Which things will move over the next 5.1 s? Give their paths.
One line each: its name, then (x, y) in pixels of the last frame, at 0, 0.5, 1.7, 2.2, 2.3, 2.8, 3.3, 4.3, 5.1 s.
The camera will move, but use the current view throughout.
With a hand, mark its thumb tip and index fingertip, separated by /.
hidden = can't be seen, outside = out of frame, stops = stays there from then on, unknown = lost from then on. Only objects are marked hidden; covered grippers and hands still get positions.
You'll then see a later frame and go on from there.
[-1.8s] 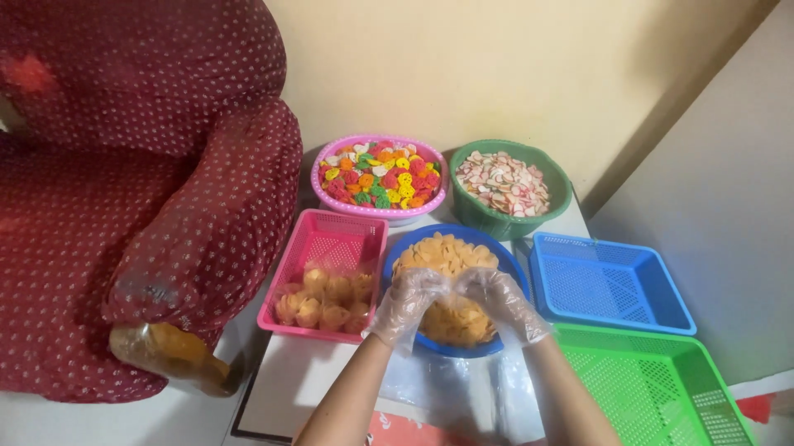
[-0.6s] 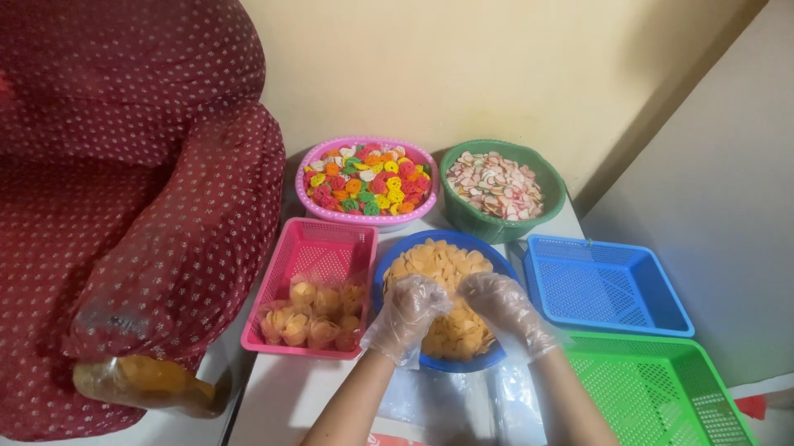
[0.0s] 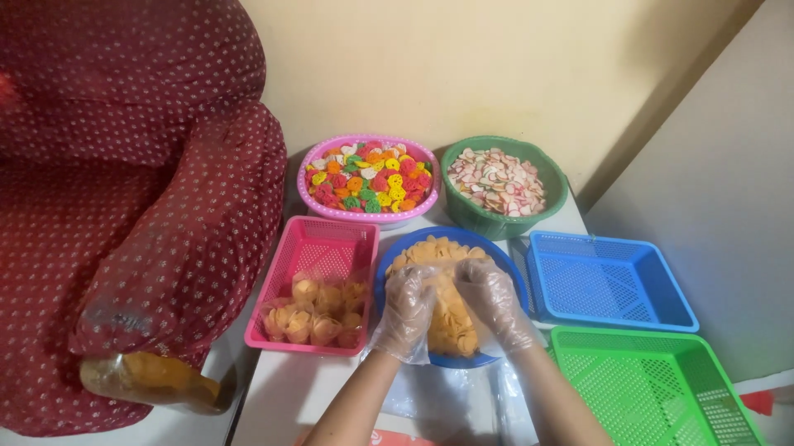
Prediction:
left hand: (437, 282)/(435, 272) (433, 271)/(435, 268) (429, 268)/(431, 271) (432, 271)/(431, 270) (430, 273)/(429, 271) (430, 274)/(429, 274) (426, 276)/(430, 276) (429, 279)/(433, 275) (439, 276)/(435, 273)
right hand: (460, 283)/(454, 280) (449, 273)/(450, 268) (463, 282)/(466, 276) (445, 282)/(446, 268) (459, 267)/(462, 260) (449, 328)/(442, 317) (469, 312)/(453, 309) (457, 286)/(462, 281) (460, 266)/(469, 252)

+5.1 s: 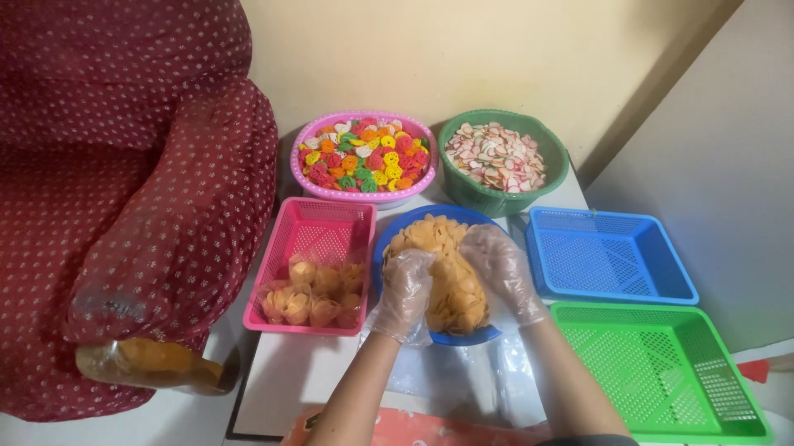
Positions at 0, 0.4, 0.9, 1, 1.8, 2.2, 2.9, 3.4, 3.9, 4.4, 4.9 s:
right hand: (458, 250)/(467, 235) (458, 301)/(460, 294) (445, 295)/(454, 300) (452, 295)/(458, 296) (475, 251)/(478, 246) (449, 277)/(456, 272) (468, 318)/(471, 298) (446, 299)/(450, 297) (470, 267)/(478, 264) (454, 267)/(455, 261) (472, 282)/(475, 263)

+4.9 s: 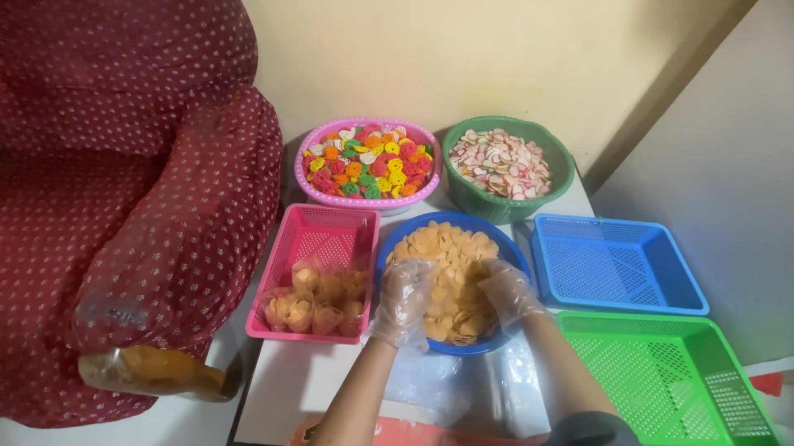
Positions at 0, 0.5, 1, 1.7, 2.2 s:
right hand: (472, 285)/(475, 266) (459, 275)/(463, 267) (481, 278)/(472, 265) (477, 264)/(477, 253) (478, 284)/(476, 293)

